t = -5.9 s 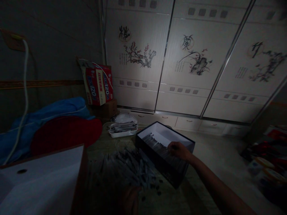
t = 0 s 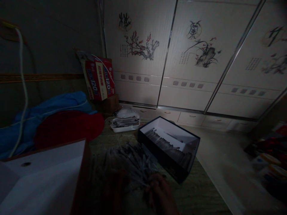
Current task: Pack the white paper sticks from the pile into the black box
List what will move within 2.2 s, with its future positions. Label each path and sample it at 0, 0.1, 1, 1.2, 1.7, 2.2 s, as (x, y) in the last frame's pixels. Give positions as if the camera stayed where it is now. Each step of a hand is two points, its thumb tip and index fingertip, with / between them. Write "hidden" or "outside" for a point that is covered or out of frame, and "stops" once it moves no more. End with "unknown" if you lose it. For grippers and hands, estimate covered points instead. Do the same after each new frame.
white paper stick: (142, 183) (142, 182) (159, 165) (158, 158) (165, 144) hidden
right hand: (153, 179)/(149, 182) (150, 180)/(146, 186) (163, 164)/(161, 170) (161, 167)/(156, 163) (166, 148)/(166, 151) unknown

